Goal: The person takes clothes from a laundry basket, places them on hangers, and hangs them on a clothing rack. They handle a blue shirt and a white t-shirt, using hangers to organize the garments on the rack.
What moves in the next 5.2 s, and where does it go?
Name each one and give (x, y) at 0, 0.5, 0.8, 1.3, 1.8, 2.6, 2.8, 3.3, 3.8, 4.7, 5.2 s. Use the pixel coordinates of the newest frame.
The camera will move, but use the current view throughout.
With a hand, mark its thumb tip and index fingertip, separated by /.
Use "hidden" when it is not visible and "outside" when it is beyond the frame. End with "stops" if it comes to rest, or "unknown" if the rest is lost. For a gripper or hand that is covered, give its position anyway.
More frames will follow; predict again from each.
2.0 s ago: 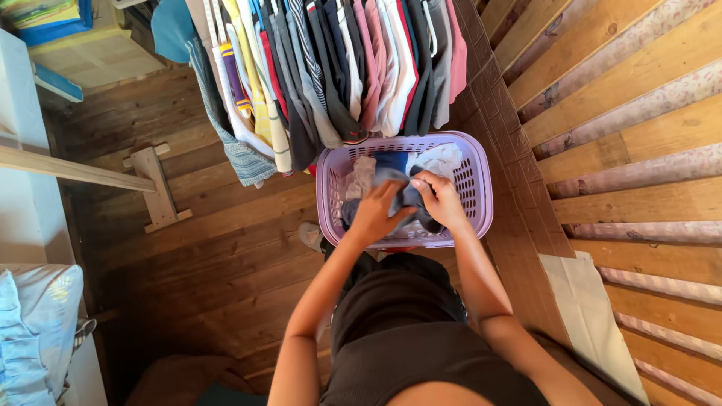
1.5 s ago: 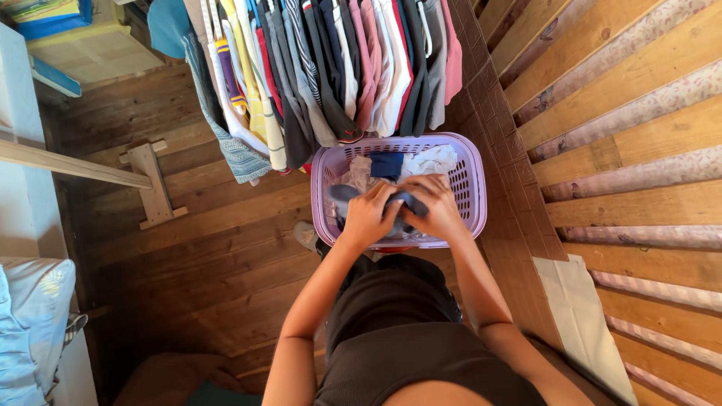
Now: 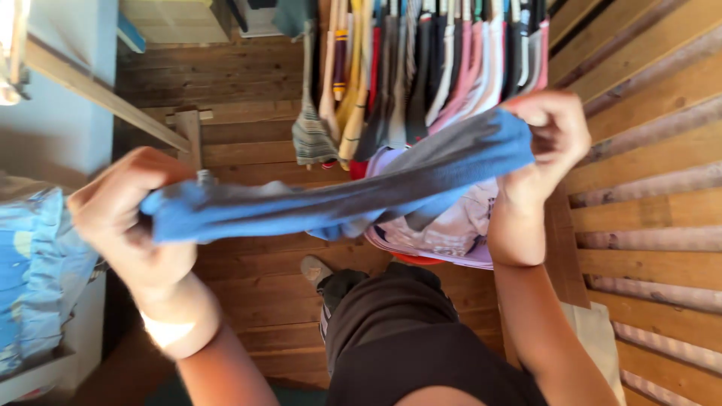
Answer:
blue shirt: (344, 200) (195, 168) (136, 171) (168, 162) (178, 121) (165, 104) (164, 104) (122, 119) (130, 131) (129, 112) (166, 98)
black hanger: hidden (24, 45) (24, 45) (24, 45) (24, 45) (24, 45) (24, 45) (24, 45) (43, 22) (208, 61) (221, 96)
left hand: (193, 191)/(194, 192) (33, 175)/(50, 151) outside (40, 153)/(37, 155) (64, 104)/(72, 101) (77, 89)/(89, 95) (86, 99)/(101, 91) (105, 119)/(115, 108) (113, 129)/(118, 115) (110, 95)/(114, 89) (146, 99)/(155, 85)
right hand: (507, 119)/(512, 111) (318, 125)/(331, 105) (293, 135)/(286, 128) (304, 90)/(305, 81) (280, 90)/(267, 71) (243, 108)/(242, 98) (226, 103)/(226, 92) (28, 44)/(43, 34) (17, 21)/(36, 24) (232, 78)/(239, 76) (242, 94)/(254, 99)

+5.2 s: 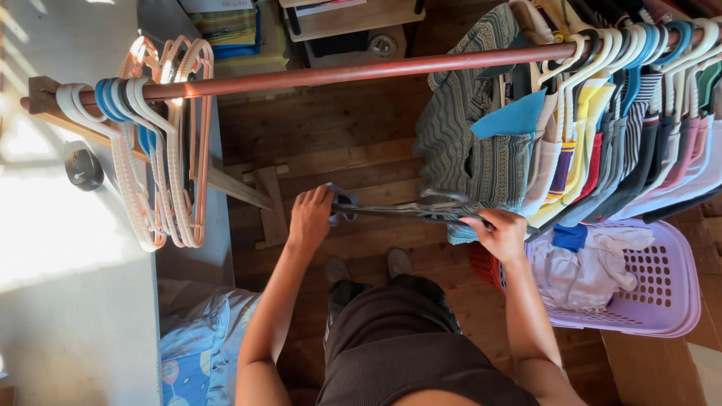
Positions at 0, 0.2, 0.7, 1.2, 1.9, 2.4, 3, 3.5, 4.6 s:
blue shirt: (342, 205) (358, 214) (402, 238) (385, 211) (383, 243) (383, 226) (371, 223) (374, 226) (347, 245)
black hanger: (423, 210) (405, 210) (415, 213) (435, 223) (380, 239) (372, 224) (400, 205) (386, 215) (325, 231)
left hand: (323, 209)/(331, 194) (346, 212)/(354, 202) (398, 223)/(392, 215) (409, 236)/(404, 229) (356, 255)/(353, 253) (364, 239)/(348, 241) (312, 238)/(314, 232) (343, 237)/(330, 220) (296, 238)/(288, 244)
right hand: (464, 215)/(474, 218) (442, 215)/(451, 216) (441, 211)/(452, 200) (397, 219)/(393, 211) (458, 205)/(444, 198) (424, 205)/(418, 195) (426, 195)/(442, 189) (422, 208)/(430, 201) (503, 186)/(494, 179)

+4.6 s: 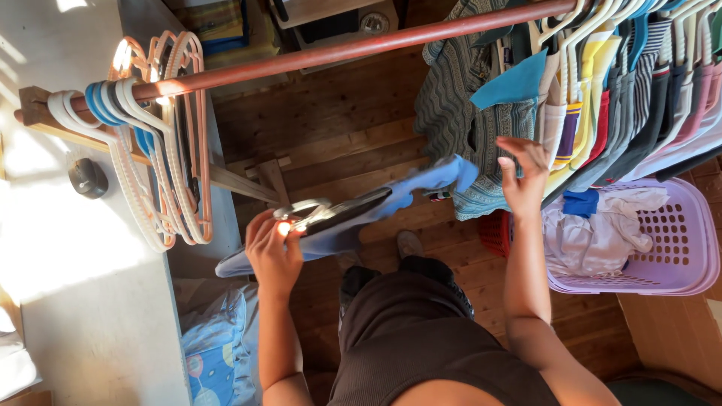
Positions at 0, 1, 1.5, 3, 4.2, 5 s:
blue shirt: (350, 226) (362, 219) (355, 218) (349, 218) (351, 219) (364, 166)
black hanger: (327, 214) (374, 203) (368, 202) (366, 207) (359, 214) (389, 133)
left hand: (298, 222)/(291, 229) (307, 217)/(310, 215) (307, 215)/(305, 213) (291, 233)/(289, 219) (311, 218)/(323, 223) (335, 196)/(338, 186)
right hand: (504, 152)/(495, 145) (438, 197)/(437, 189) (432, 196)/(429, 187) (443, 190)/(438, 187) (422, 191)/(423, 188) (449, 175)/(455, 180)

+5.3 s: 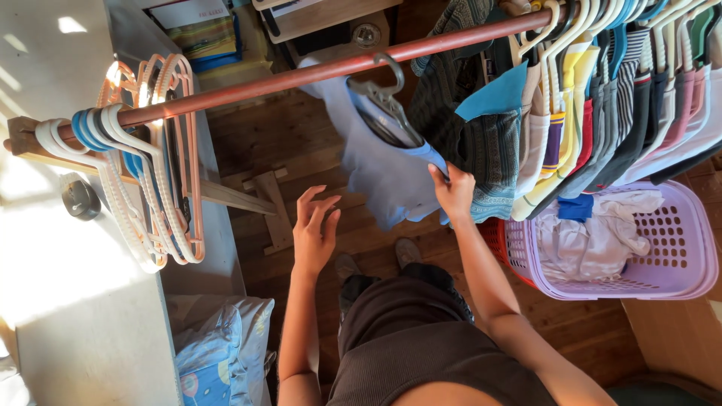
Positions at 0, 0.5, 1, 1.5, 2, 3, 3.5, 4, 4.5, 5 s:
blue shirt: (381, 164) (387, 125) (406, 126) (451, 121) (465, 161) stops
black hanger: (384, 113) (398, 99) (422, 88) (490, 71) (489, 74) hidden hidden hidden hidden hidden
white printed t-shirt: (581, 246) (581, 246) (581, 246) (581, 246) (581, 246) (581, 246) (581, 246) (567, 239) outside outside
left hand: (336, 210)/(340, 198) (357, 204)/(360, 191) (397, 198)/(397, 178) (430, 202)/(429, 183) (440, 224)/(444, 211) (528, 267)/(531, 253) (569, 269)/(567, 253) (570, 272)/(570, 256) (589, 270)/(581, 236) (558, 252)/(553, 245)
right hand: (433, 169)/(439, 173) (416, 161)/(425, 165) (432, 155)/(441, 157) (486, 144)/(497, 160) (464, 211)/(469, 220) (550, 273)/(556, 267) (553, 270)/(557, 256) (553, 261)/(558, 259) (694, 243)/(682, 235) outside

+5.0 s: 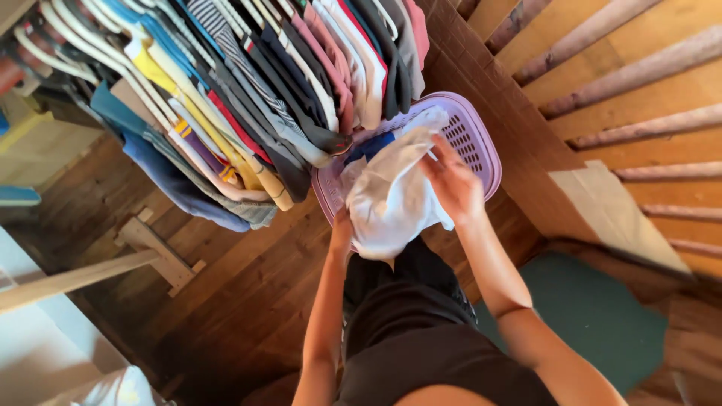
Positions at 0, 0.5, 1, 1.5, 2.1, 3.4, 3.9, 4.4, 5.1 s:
white printed t-shirt: (389, 197) (404, 193) (415, 213) (419, 222) (437, 247) (425, 235) (421, 227) (433, 223) (421, 239)
left hand: (354, 214)/(355, 206) (363, 188)/(362, 177) (391, 203)/(361, 180) (397, 208)/(395, 199) (403, 207)/(408, 189) (376, 186)/(357, 172) (415, 213)/(408, 203) (373, 207)/(382, 201) (367, 186)/(363, 182)
right hand: (451, 161)/(435, 134) (388, 235)/(419, 186) (448, 184)/(437, 171) (428, 195)/(425, 185) (427, 194)/(416, 208) (436, 189)/(424, 192) (429, 180)/(416, 181) (458, 151)/(460, 144) (426, 189)/(422, 206)

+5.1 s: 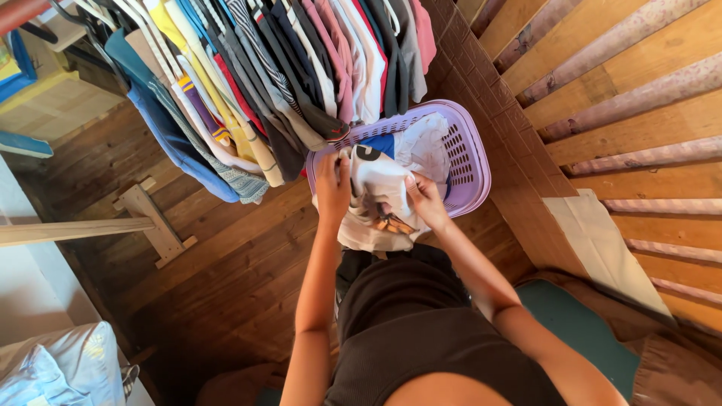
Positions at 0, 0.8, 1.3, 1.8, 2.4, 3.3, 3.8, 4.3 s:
left hand: (347, 161)/(344, 157) (370, 184)/(371, 180) (365, 166)/(373, 168) (327, 172)/(333, 175) (379, 183)/(378, 181) (395, 193)/(393, 181) (371, 178)/(377, 181) (351, 170)/(354, 184)
right hand: (403, 172)/(397, 189) (425, 151)/(420, 167) (385, 190)/(388, 187) (396, 188)/(396, 185) (419, 178)/(410, 177) (413, 182)/(411, 188) (412, 184)/(415, 176) (402, 195)/(409, 193)

